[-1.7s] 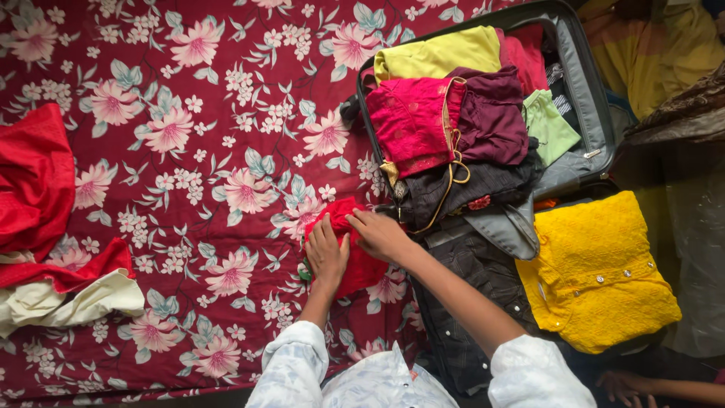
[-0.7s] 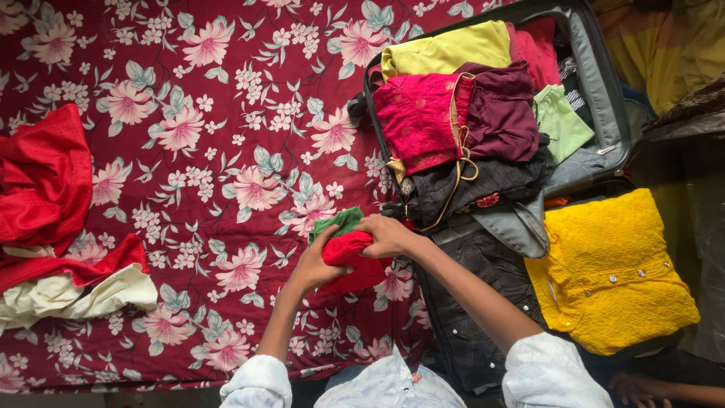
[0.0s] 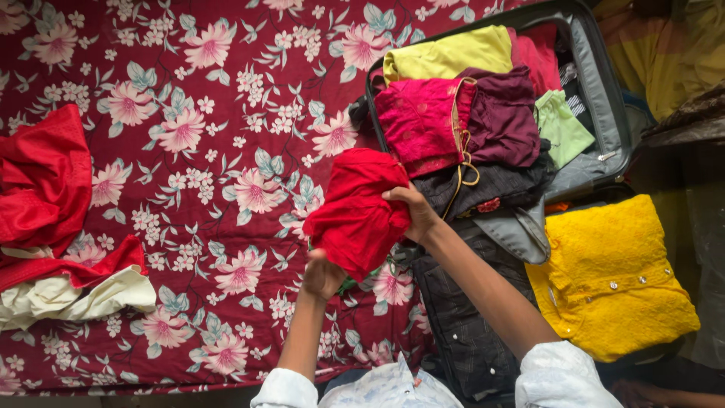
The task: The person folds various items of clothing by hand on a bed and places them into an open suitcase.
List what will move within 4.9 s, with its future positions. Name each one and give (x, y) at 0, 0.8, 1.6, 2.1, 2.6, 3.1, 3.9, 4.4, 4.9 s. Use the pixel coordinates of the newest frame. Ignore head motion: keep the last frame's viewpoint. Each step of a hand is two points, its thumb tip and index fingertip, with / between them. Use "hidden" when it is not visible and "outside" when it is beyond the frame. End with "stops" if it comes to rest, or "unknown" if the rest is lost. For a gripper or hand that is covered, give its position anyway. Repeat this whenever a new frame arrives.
red garment: (358, 211) (439, 81) (429, 95) (432, 101) (430, 111) (430, 110) (425, 108) (441, 123) (441, 123)
left hand: (315, 246)/(345, 222) (416, 97)/(397, 69) (423, 103)/(408, 69) (424, 109)/(409, 76) (427, 114)/(408, 86) (425, 115)/(407, 87) (421, 113)/(405, 82) (399, 142)/(393, 116) (351, 210)/(347, 181)
right hand: (386, 194)/(372, 174) (474, 82)/(502, 44) (427, 100)/(434, 64) (428, 104)/(433, 75) (429, 114)/(433, 88) (428, 114)/(431, 89) (424, 114)/(430, 87) (427, 111)/(423, 94) (348, 210)/(349, 182)

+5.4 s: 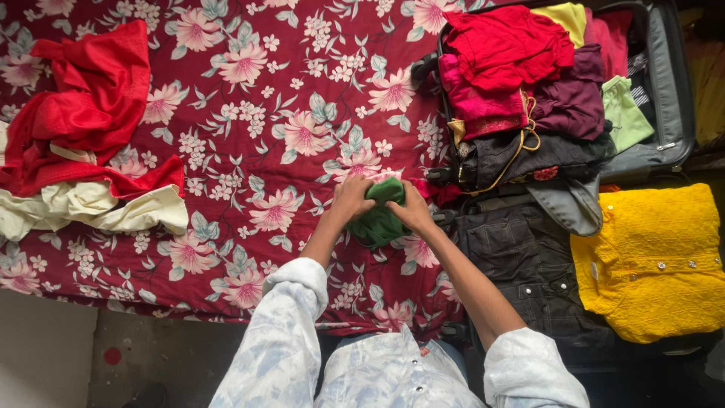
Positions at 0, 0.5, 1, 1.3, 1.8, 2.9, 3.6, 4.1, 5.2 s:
dark green garment with ties: (379, 215) (380, 222) (378, 225) (401, 211) (476, 166) (513, 32) outside outside outside
left hand: (373, 204)/(370, 184) (364, 222)/(369, 197) (373, 222)/(354, 189) (386, 198)/(392, 190) (454, 149)/(453, 142) (488, 41)/(486, 40) (508, 5)/(503, 3) outside outside
right hand: (388, 205)/(397, 184) (388, 222)/(393, 203) (385, 216)/(380, 206) (412, 191)/(403, 183) (492, 147)/(511, 119) (529, 41)/(543, 12) (550, 9)/outside outside outside

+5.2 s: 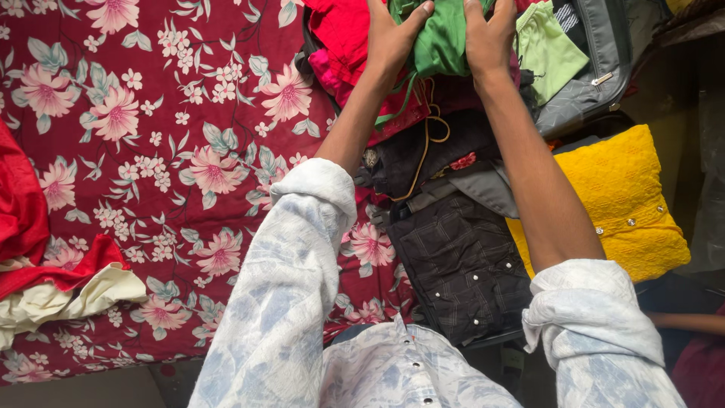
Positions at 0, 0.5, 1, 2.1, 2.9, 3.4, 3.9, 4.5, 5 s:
dark green garment with ties: (439, 34) (449, 16) outside (443, 7) (421, 90) stops
light pink garment: (334, 204) (334, 204) (334, 204) (334, 204) (334, 204) (334, 204) (343, 201) (350, 206) (345, 175)
left hand: (426, 6)/outside outside outside (438, 5)/outside (327, 198)/(316, 167) (319, 228)/(309, 202) (327, 217)/(315, 196) (320, 221)/(316, 211) (316, 202)/(315, 198)
right hand: outside outside outside outside (326, 212)/(324, 178) (316, 241)/(320, 207) (331, 222)/(341, 197) (328, 224)/(345, 194) (345, 192)/(333, 188)

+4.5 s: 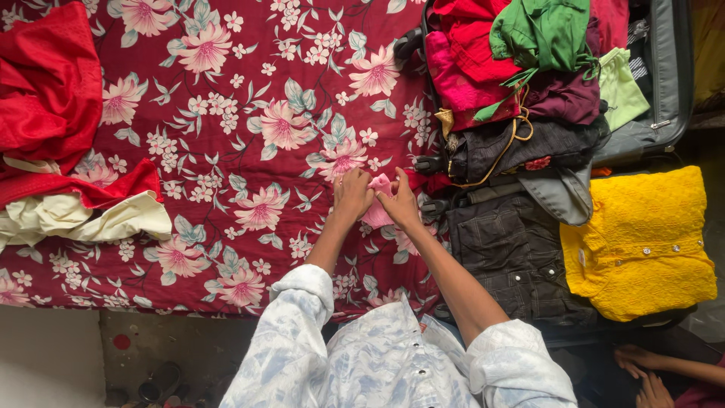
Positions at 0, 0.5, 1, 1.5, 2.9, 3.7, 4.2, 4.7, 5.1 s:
dark green garment with ties: (540, 34) (540, 34) (540, 34) (540, 34) (540, 34) (540, 34) (540, 34) (540, 34) outside
light pink garment: (378, 202) (383, 177) (457, 130) (516, 74) (534, 63) (506, 72) (504, 74) (516, 88) (516, 88)
left hand: (372, 190)/(369, 179) (378, 165)/(373, 165) (437, 127)/(423, 105) (484, 74)/(478, 47) (519, 76)/(523, 37) (501, 91)/(505, 48) (498, 95)/(502, 51) (523, 59)/(534, 20) outside
right hand: (379, 193)/(398, 168) (406, 160)/(393, 157) (481, 129)/(486, 111) (533, 92)/(550, 81) (539, 70)/(549, 45) (505, 75)/(518, 42) (503, 78)/(516, 45) (524, 45)/(543, 21) (551, 8)/outside

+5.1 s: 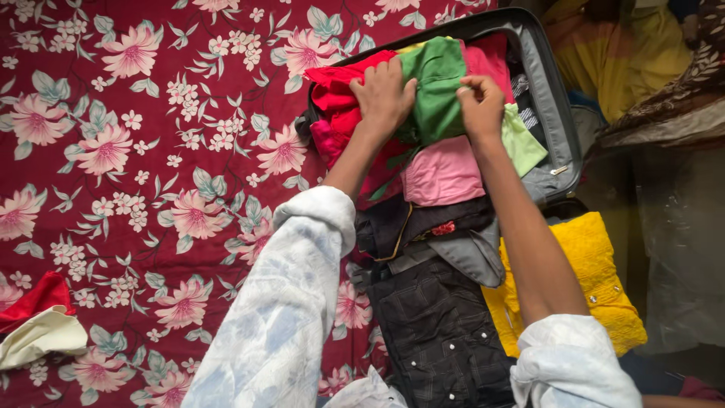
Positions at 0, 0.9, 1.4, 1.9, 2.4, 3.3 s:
dark green garment with ties: (433, 88) (432, 64) (428, 58) (428, 52) (434, 51) (425, 50)
left hand: (415, 83)/(397, 61) (416, 91)/(415, 52) (418, 89)/(414, 53) (416, 88)/(414, 50) (423, 82)/(420, 48) (405, 72)/(409, 35)
right hand: (460, 90)/(465, 82) (416, 98)/(430, 63) (416, 102)/(426, 69) (417, 98)/(423, 68) (425, 94)/(430, 65) (415, 86)/(416, 54)

